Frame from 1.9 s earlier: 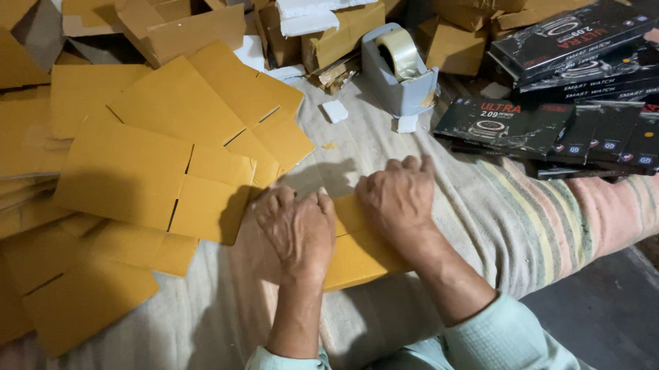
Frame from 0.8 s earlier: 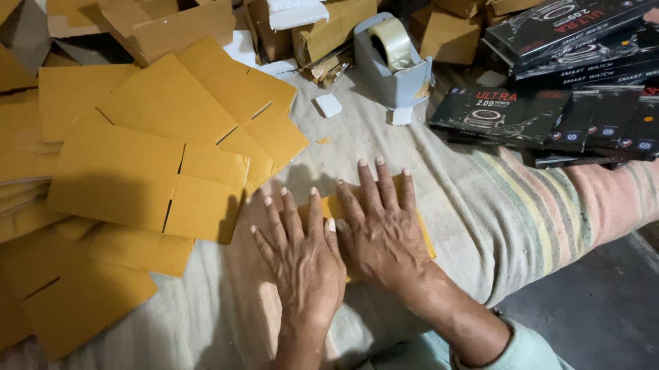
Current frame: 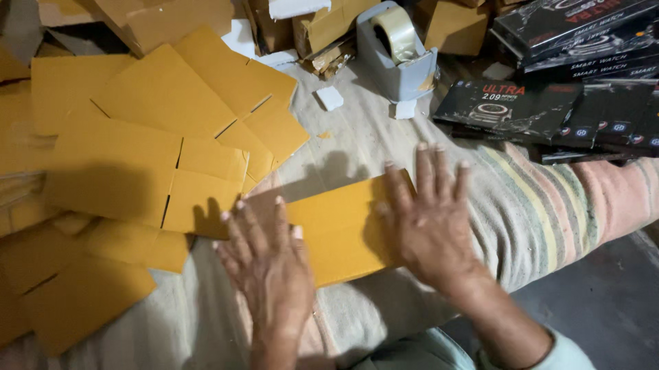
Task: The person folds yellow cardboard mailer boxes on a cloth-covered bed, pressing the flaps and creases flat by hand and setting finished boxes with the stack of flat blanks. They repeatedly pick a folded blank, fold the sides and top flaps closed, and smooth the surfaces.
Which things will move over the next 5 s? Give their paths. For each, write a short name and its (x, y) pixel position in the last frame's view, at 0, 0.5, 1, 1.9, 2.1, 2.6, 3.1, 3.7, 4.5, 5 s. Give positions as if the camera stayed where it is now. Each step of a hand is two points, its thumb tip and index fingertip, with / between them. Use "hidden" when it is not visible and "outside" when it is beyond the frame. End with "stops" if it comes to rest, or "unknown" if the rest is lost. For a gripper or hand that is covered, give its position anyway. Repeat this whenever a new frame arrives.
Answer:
small yellow cardboard box: (348, 228) (348, 226) (352, 233) (340, 230) (345, 237) (356, 260) (360, 258) (355, 252) stops
left hand: (298, 232)/(277, 200) (317, 226)/(295, 196) (302, 235)/(296, 230) (261, 284)/(251, 232) (268, 274)/(269, 243) (298, 302)/(279, 264) (323, 300)/(325, 247) (382, 280)/(355, 219) (305, 294)/(307, 263) (308, 264)/(298, 242)
right hand: (377, 206)/(386, 163) (363, 210)/(370, 167) (394, 205)/(411, 184) (397, 270)/(401, 255) (417, 284)/(417, 268) (433, 251)/(418, 228) (438, 239)/(411, 212) (396, 248)/(414, 197) (389, 279)/(399, 209) (425, 262)/(392, 217)

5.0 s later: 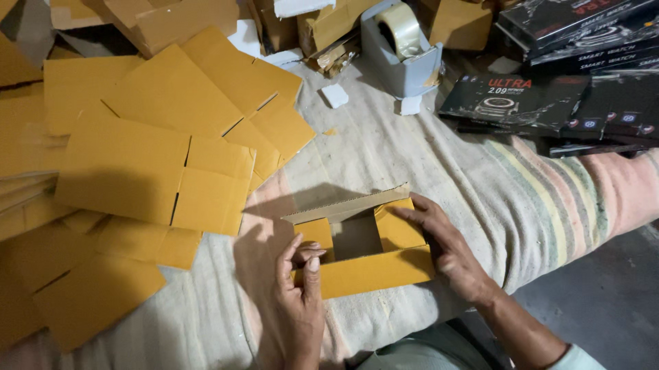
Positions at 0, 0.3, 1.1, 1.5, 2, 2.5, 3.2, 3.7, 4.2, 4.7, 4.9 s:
small yellow cardboard box: (358, 247) (359, 246) (361, 223) (362, 224) (360, 226) (366, 223) (369, 224) (361, 236) stops
left hand: (315, 258)/(305, 236) (312, 252)/(284, 228) (317, 226)/(305, 213) (308, 227)/(304, 209) (310, 230)/(304, 203) (358, 201)/(340, 173) (355, 198)/(344, 195) (345, 206)/(334, 212) (340, 208)/(336, 209) (333, 211)/(330, 212) (331, 206)/(326, 213)
right hand: (433, 253)/(399, 209) (411, 240)/(414, 201) (414, 184)/(405, 179) (363, 210)/(383, 169) (352, 207)/(364, 166) (380, 197)/(390, 159) (382, 202)/(385, 175) (363, 207)/(375, 197) (352, 213)/(360, 203) (341, 216)/(343, 207) (350, 203)/(363, 198)

